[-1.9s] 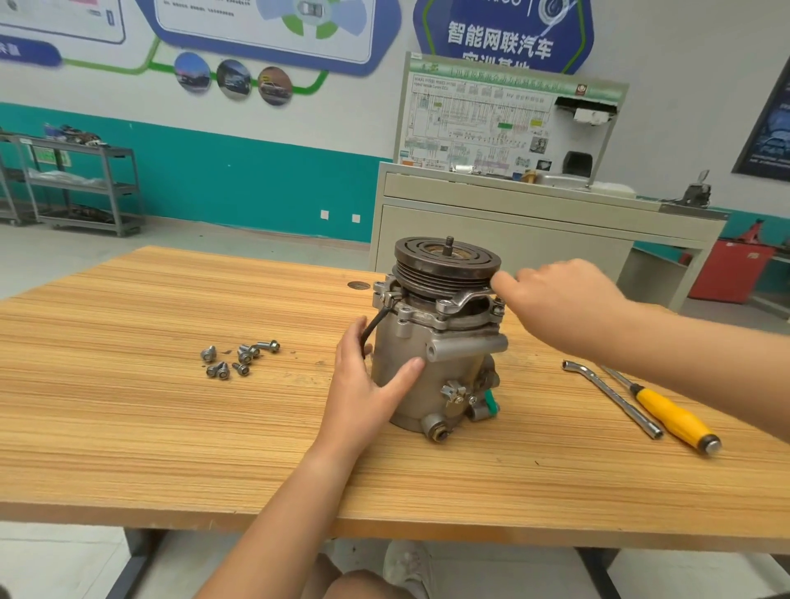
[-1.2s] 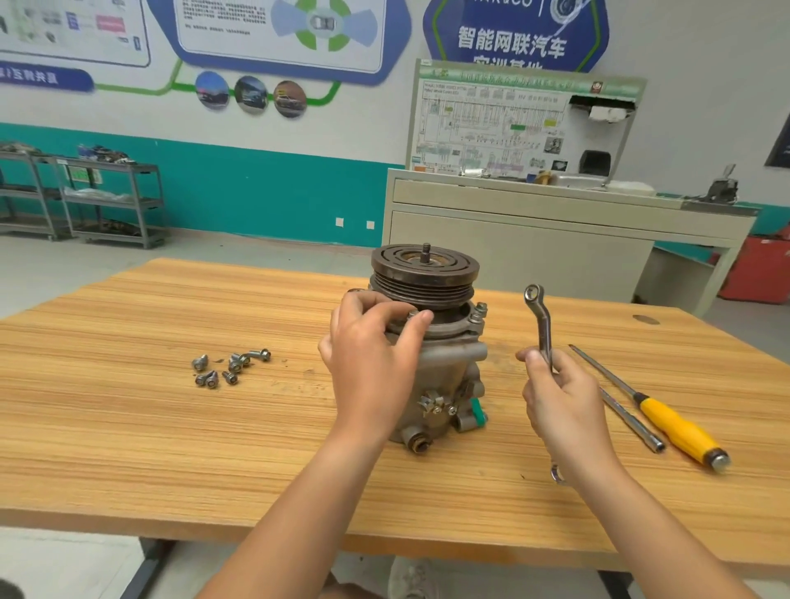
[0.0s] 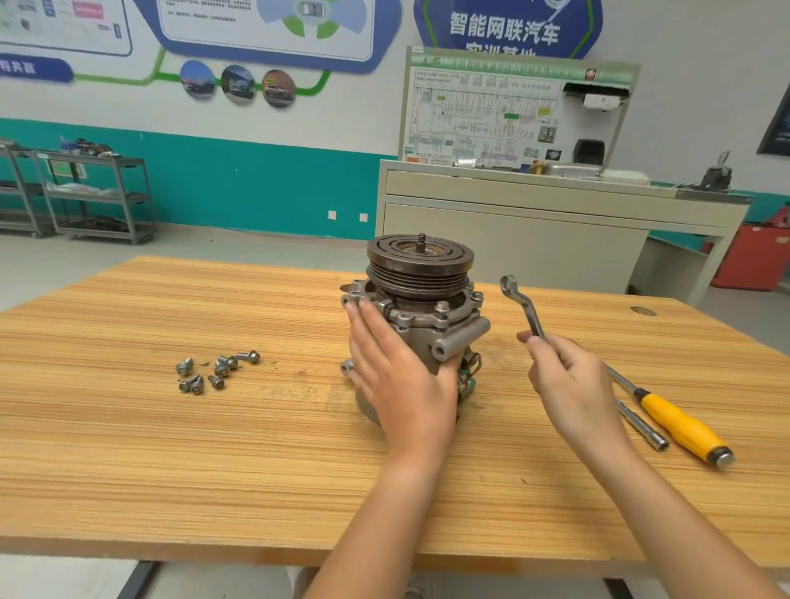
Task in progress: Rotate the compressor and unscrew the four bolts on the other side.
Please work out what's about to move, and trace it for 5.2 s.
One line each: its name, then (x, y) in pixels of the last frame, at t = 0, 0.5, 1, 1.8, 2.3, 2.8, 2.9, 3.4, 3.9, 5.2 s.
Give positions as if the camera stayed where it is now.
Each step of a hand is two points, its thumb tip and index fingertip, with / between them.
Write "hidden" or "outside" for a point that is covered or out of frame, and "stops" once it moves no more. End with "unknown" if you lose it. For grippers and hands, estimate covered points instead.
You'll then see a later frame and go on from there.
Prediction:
metal compressor with pulley: (417, 333) (416, 336) (414, 335) (412, 335) (412, 336) (416, 334) (416, 334) (416, 334) (414, 335) (420, 358)
offset ring wrench: (546, 348) (565, 336) (555, 308) (574, 328) (546, 329) (556, 289) (548, 332) (508, 361) (509, 367) (546, 407)
short silver bolt: (442, 309) (452, 304) (444, 307) (444, 309) (441, 307) (445, 309) (445, 308) (405, 263) (163, 399) (177, 384)
left hand: (465, 340)/(357, 292) (435, 368)/(350, 319) (423, 372)/(353, 322) (418, 371)/(356, 319) (416, 369)/(359, 322) (448, 336)/(433, 319) (456, 313)/(436, 310) (412, 266)/(416, 255) (159, 406)/(170, 401) (385, 325)/(347, 310)
right hand: (524, 330)/(510, 350) (508, 318)/(491, 293) (525, 303)/(511, 299) (547, 319)/(530, 314) (510, 320)/(484, 287) (543, 273)/(528, 279) (535, 301)/(519, 303) (488, 328)/(484, 336) (485, 333)/(475, 331) (530, 383)/(501, 368)

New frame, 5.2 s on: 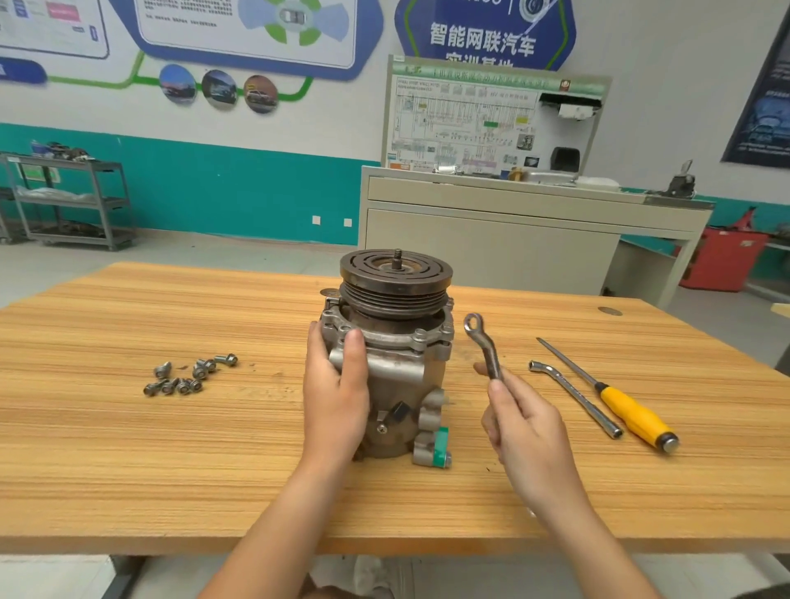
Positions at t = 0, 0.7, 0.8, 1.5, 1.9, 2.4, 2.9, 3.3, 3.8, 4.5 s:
metal compressor with pulley: (390, 356) (389, 352) (392, 348) (399, 343) stops
offset ring wrench: (502, 398) (530, 353) (538, 345) (474, 288) (543, 310) (550, 344) (520, 293) (535, 268) (553, 335) (530, 354)
short silver bolt: (420, 337) (419, 332) (432, 326) (445, 323) (444, 318) (444, 314) (446, 319) (444, 323) (446, 318) (443, 315)
left hand: (354, 324)/(322, 312) (413, 370)/(318, 288) (430, 364)/(330, 288) (398, 316)/(324, 269) (392, 310)/(352, 285) (391, 316)/(355, 282) stops
right hand: (489, 376)/(462, 362) (493, 344)/(453, 298) (495, 336)/(458, 290) (482, 287)/(455, 275) (515, 315)/(497, 281) (536, 344)/(472, 280) (519, 282)/(473, 269) (501, 253)/(494, 229) (521, 323)/(480, 275) (543, 360)/(528, 367)

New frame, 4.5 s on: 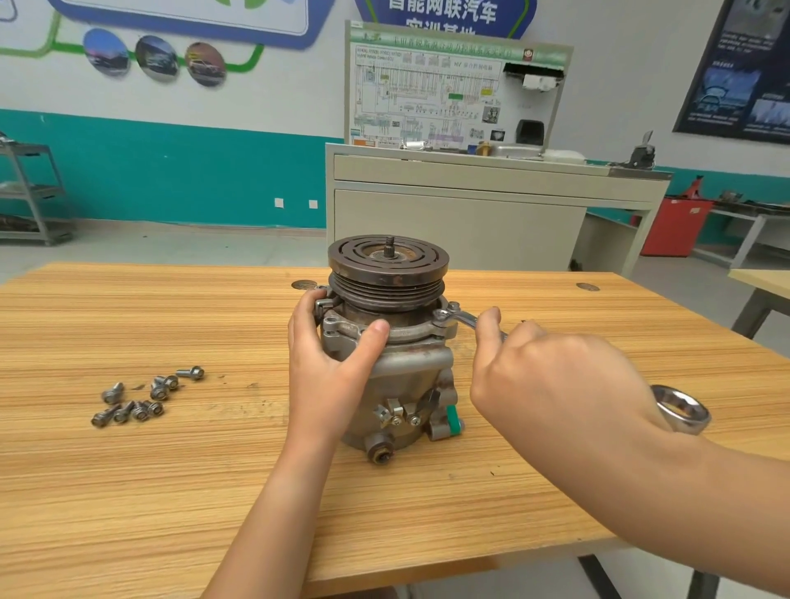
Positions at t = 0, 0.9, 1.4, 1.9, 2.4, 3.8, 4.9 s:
offset ring wrench: (543, 357) (541, 284) (562, 333) (552, 318) (468, 277) (579, 329) (556, 342)
left hand: (383, 323)/(333, 285) (383, 322)/(333, 281) (383, 320)/(332, 282) (379, 319)/(325, 280) (380, 317)/(314, 279) stops
right hand: (564, 367)/(537, 368) (501, 269)/(508, 267) (537, 319)/(478, 266) (538, 317)/(498, 291) (482, 271)/(460, 269) (564, 317)/(497, 257) (538, 342)/(483, 273)

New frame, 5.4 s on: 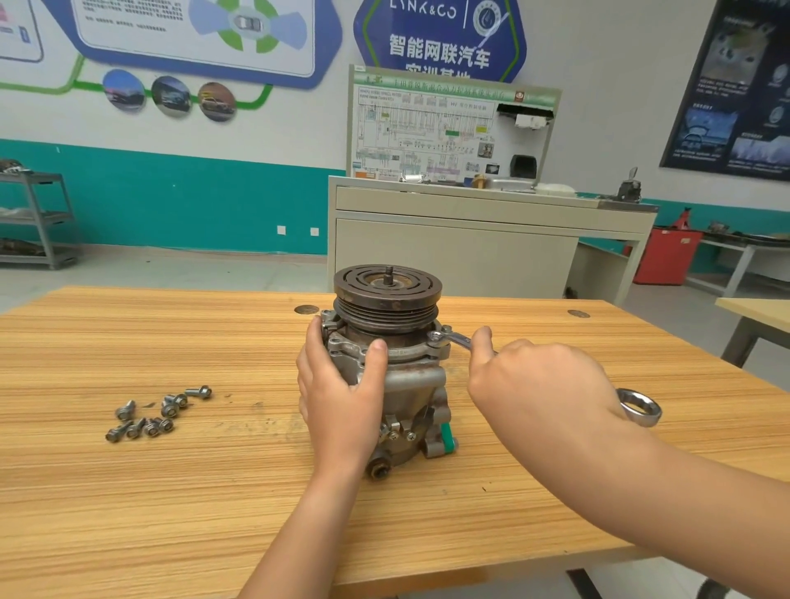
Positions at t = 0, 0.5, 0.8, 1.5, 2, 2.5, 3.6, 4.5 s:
offset ring wrench: (528, 364) (534, 328) (504, 305) (543, 315) (541, 354) (542, 357) (526, 318) (554, 348)
left hand: (378, 341)/(316, 309) (377, 340)/(316, 309) (377, 340)/(311, 311) (345, 350)/(315, 318) (306, 361)/(325, 391) (330, 373)/(308, 365) (383, 387)/(368, 341) (382, 388)/(366, 340)
right hand: (515, 370)/(470, 305) (531, 313)/(466, 292) (506, 293)/(463, 280) (507, 317)/(493, 289) (501, 340)/(475, 309) (524, 350)/(472, 298) (516, 300)/(460, 291) (521, 343)/(480, 288)

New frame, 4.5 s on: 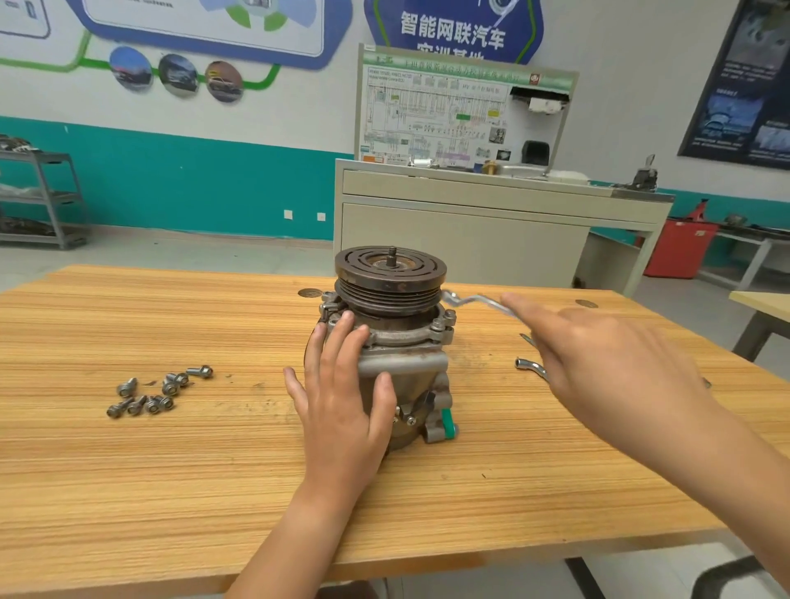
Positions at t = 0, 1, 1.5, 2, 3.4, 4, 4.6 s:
offset ring wrench: (562, 335) (533, 353) (511, 295) (526, 300) (534, 330) (537, 308) (515, 296)
right hand: (527, 329)/(486, 270) (517, 355)/(469, 282) (511, 291)/(480, 283) (498, 291)/(497, 278) (528, 335)/(466, 284) (511, 309)/(488, 301) (480, 283)/(478, 275)

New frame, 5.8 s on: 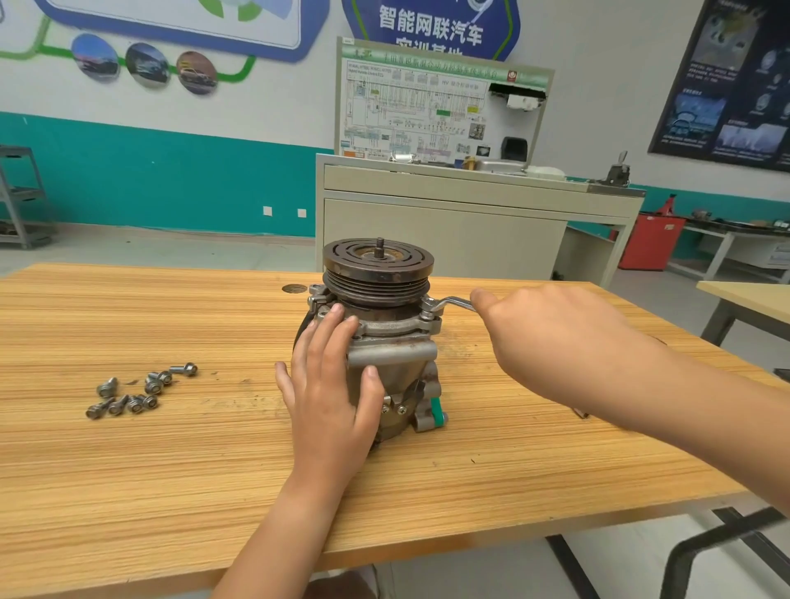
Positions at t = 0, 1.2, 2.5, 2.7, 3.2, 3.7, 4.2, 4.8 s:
offset ring wrench: (531, 319) (463, 264) (508, 284) (455, 278) (545, 320) (527, 337) (444, 281) (527, 341)
right hand: (508, 308)/(474, 290) (459, 266)/(444, 249) (504, 283)/(476, 278) (469, 283)/(454, 280) (503, 310)/(474, 260) (498, 329)/(450, 273) (452, 295)/(445, 290) (507, 329)/(469, 280)

